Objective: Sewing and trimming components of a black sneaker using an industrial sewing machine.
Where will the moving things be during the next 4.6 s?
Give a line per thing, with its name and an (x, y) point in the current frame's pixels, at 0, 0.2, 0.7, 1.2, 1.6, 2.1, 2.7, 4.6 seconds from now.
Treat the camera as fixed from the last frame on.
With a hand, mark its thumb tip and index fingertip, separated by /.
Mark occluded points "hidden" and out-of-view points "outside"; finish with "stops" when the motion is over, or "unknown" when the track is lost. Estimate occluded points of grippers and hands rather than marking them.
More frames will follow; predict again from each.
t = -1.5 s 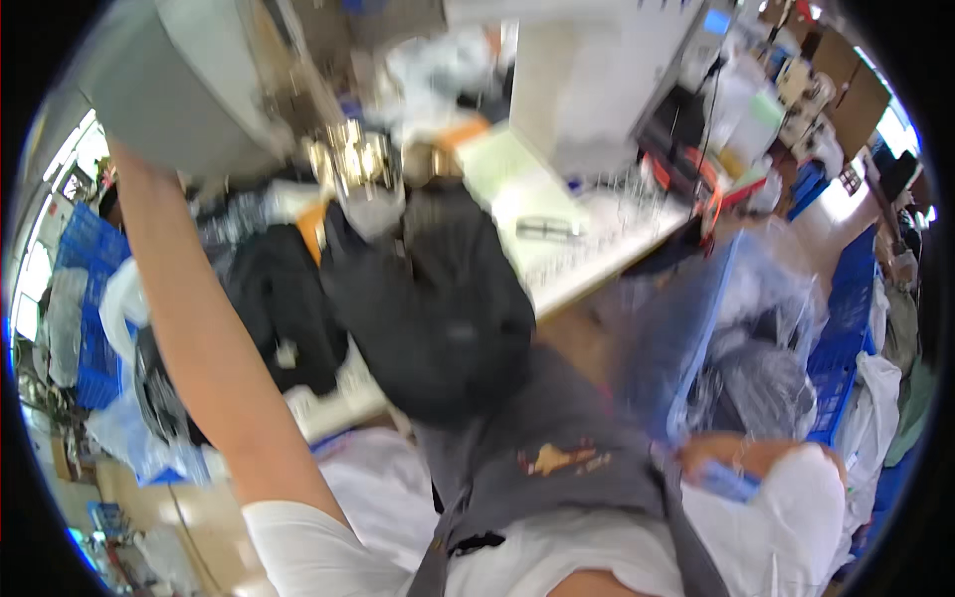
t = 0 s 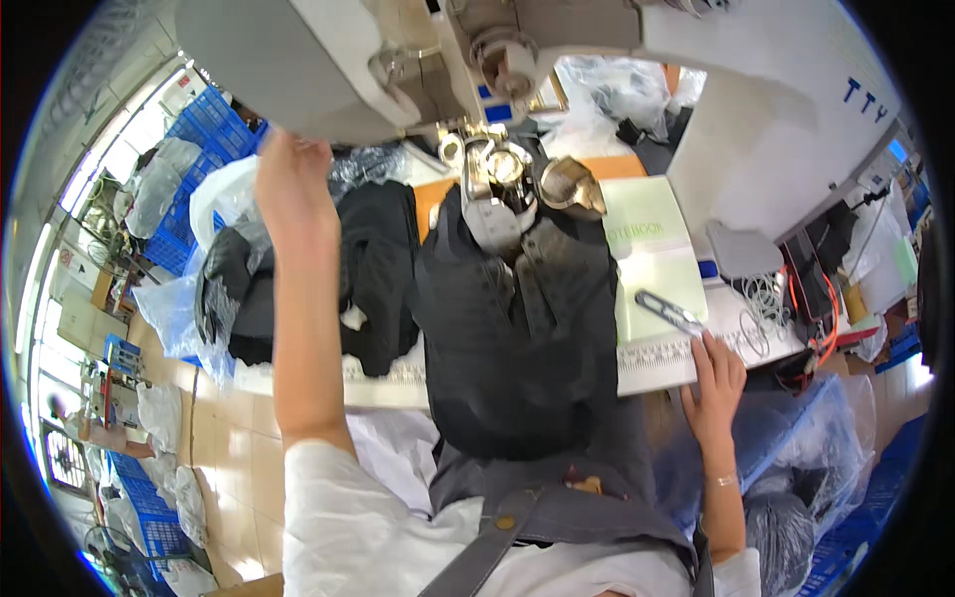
left hand: (293, 130)/(306, 123) (442, 209)/(438, 205) (470, 159)/(472, 151) (465, 155)/(463, 138) (464, 156)/(460, 143) (461, 151)/(454, 143) (453, 155)/(443, 152) (469, 151)/(470, 139)
right hand: (695, 382)/(700, 343) (725, 388)/(724, 363) (739, 354)/(735, 341) (719, 333)/(712, 318) (714, 324)/(705, 308) (723, 340)/(718, 323) (706, 337)/(700, 324) (737, 328)/(731, 312)

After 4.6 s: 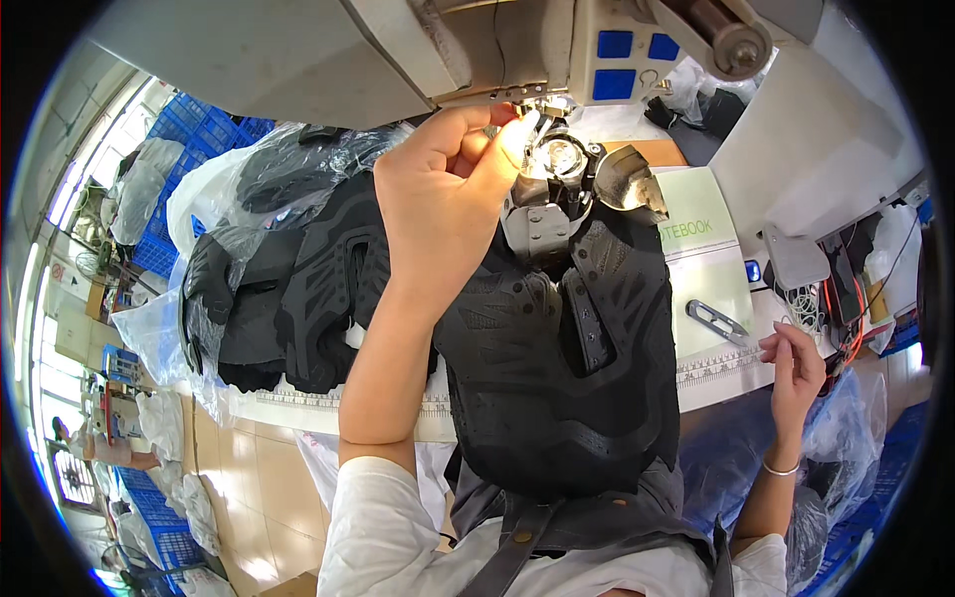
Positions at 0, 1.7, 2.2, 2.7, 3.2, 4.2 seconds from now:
left hand: (509, 137)/(508, 120) (515, 135)/(509, 121) (514, 139)/(503, 131) (493, 134)/(486, 125) (488, 129)/(483, 118) (513, 144)/(507, 133)

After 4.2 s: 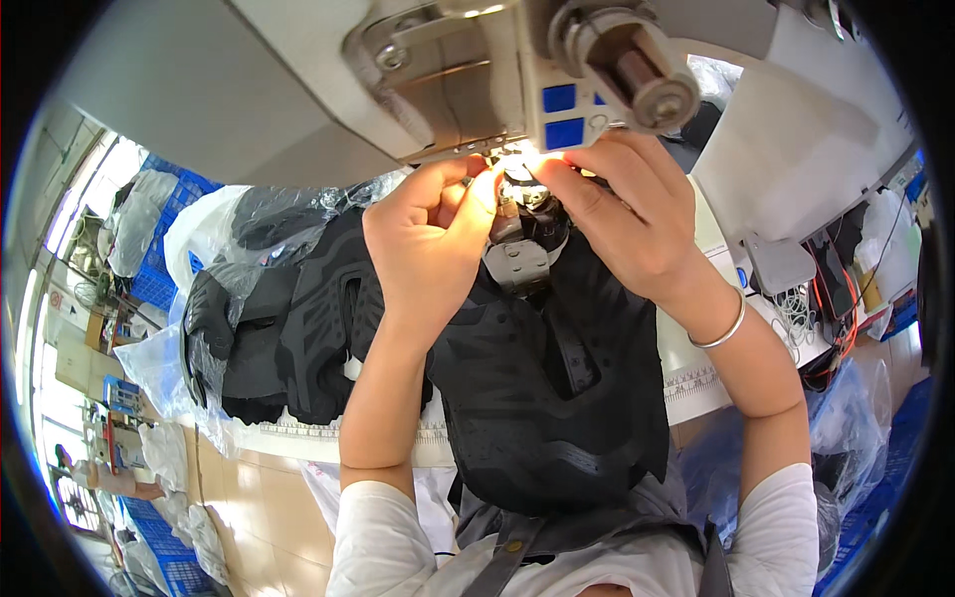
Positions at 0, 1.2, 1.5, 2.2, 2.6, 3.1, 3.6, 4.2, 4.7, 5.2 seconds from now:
grey metal thread snips: hidden (567, 245) (573, 242) (577, 234) (577, 241) (582, 233) (638, 220) (612, 192) (605, 182) (587, 215)
black sewing thread: hidden hidden hidden hidden hidden hidden hidden (502, 186) (502, 184) (522, 219)
left hand: (486, 183)/(480, 171) (494, 181)/(491, 172) (494, 181)/(489, 172) (487, 185)/(488, 171) (497, 180)/(495, 172) (498, 180)/(497, 170) (473, 191)/(475, 168) (468, 209)/(467, 196) (471, 205)/(470, 195) (512, 239)/(518, 202)
right hand: (570, 192)/(562, 168) (543, 188)/(539, 180) (549, 185)/(555, 193) (544, 181)/(544, 189) (537, 177)/(541, 190) (546, 166)/(538, 193) (549, 223)/(560, 188) (542, 173)/(552, 167) (533, 173)/(526, 194) (532, 214)/(534, 217)

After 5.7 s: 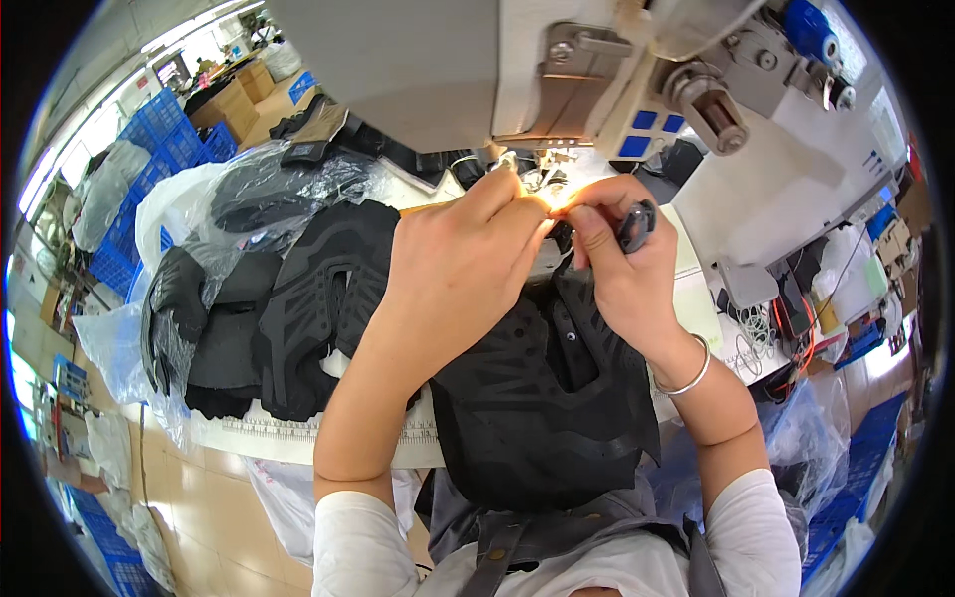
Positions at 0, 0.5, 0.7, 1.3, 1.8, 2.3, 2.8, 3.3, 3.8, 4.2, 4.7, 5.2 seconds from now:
grey metal thread snips: (636, 227) (674, 301) (698, 283) (630, 261) (637, 259) (629, 246) (650, 307) (657, 316) stops
black sewing thread: (557, 216) (587, 307) (577, 267) (545, 237) (538, 219) (531, 202) (540, 182) hidden hidden hidden hidden hidden
left hand: (538, 229)/(536, 215) (564, 308)/(571, 286) (556, 273)/(556, 257) (509, 243)/(516, 230) unknown
right hand: (577, 213)/(577, 209) (610, 300)/(606, 297) (664, 268)/(643, 279) (673, 263)/(648, 255) (637, 280)/(638, 234) (609, 259)/(626, 236) (629, 319)/(643, 289) (637, 326)/(646, 299) stops

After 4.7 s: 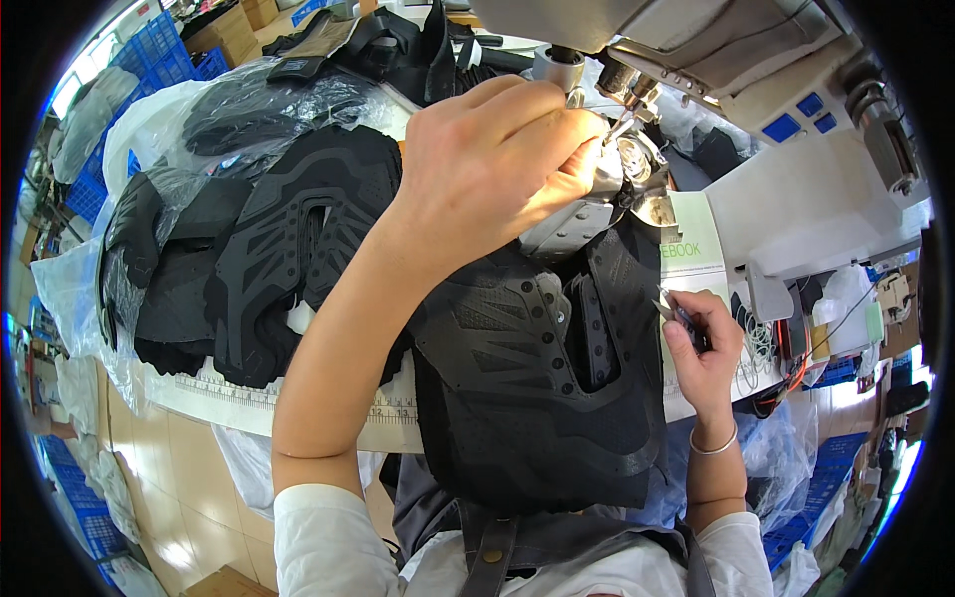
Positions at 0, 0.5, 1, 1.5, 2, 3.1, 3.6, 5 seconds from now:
grey metal thread snips: (685, 319) (683, 319) (720, 312) (658, 171) (696, 230) (785, 239) (707, 195) hidden
black sewing thread: hidden hidden hidden (596, 144) (631, 185) (558, 141) (552, 152) (551, 154)
left hand: (567, 144)/(579, 127) (569, 148)/(580, 128) (566, 141)/(582, 127) (565, 153)/(575, 136) (564, 145)/(577, 134) (536, 154)/(533, 157) (528, 163)/(527, 167) (534, 160)/(530, 168)
right hand: (664, 323)/(676, 298) (662, 327)/(674, 301) (681, 294)/(687, 260) (629, 175)/(635, 144) (655, 225)/(654, 194) (764, 192)/(766, 163) (684, 182)/(691, 151) (627, 119)/(645, 136)

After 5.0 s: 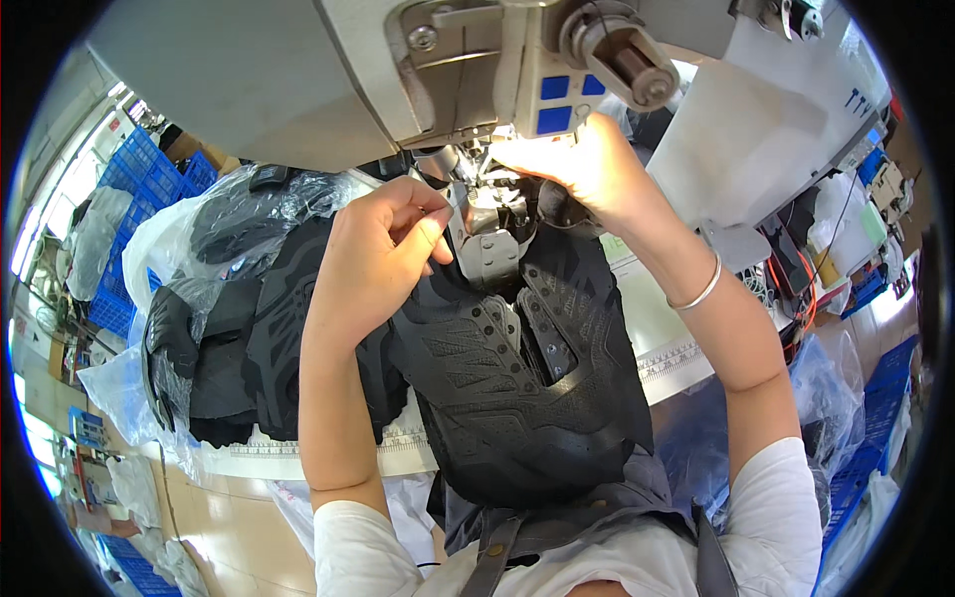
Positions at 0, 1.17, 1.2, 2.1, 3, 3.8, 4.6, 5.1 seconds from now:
grey metal thread snips: hidden (638, 177) (625, 200) (612, 182) (665, 289) (656, 311) (678, 385) (594, 391)
black sneaker upper: (528, 388) (528, 388) (528, 388) (528, 388) (528, 388) (520, 376) (522, 418) (510, 415)
hinged metal bobbin cover: (564, 206) (541, 178) (505, 193) (507, 204) stops
left hand: (441, 216)/(444, 222) (418, 188)/(422, 192) (416, 187)/(420, 191) (415, 188)/(424, 193) (405, 382)/(423, 349) (470, 464)/(513, 461) (510, 441)/(518, 399) (502, 434)/(507, 393)
right hand: (502, 154)/(529, 158) (596, 247)/(575, 201) (590, 265)/(565, 205) (570, 190)/(552, 155) (654, 293)/(660, 266) (618, 360)/(611, 300) (634, 394)/(637, 346) (559, 425)/(541, 405)

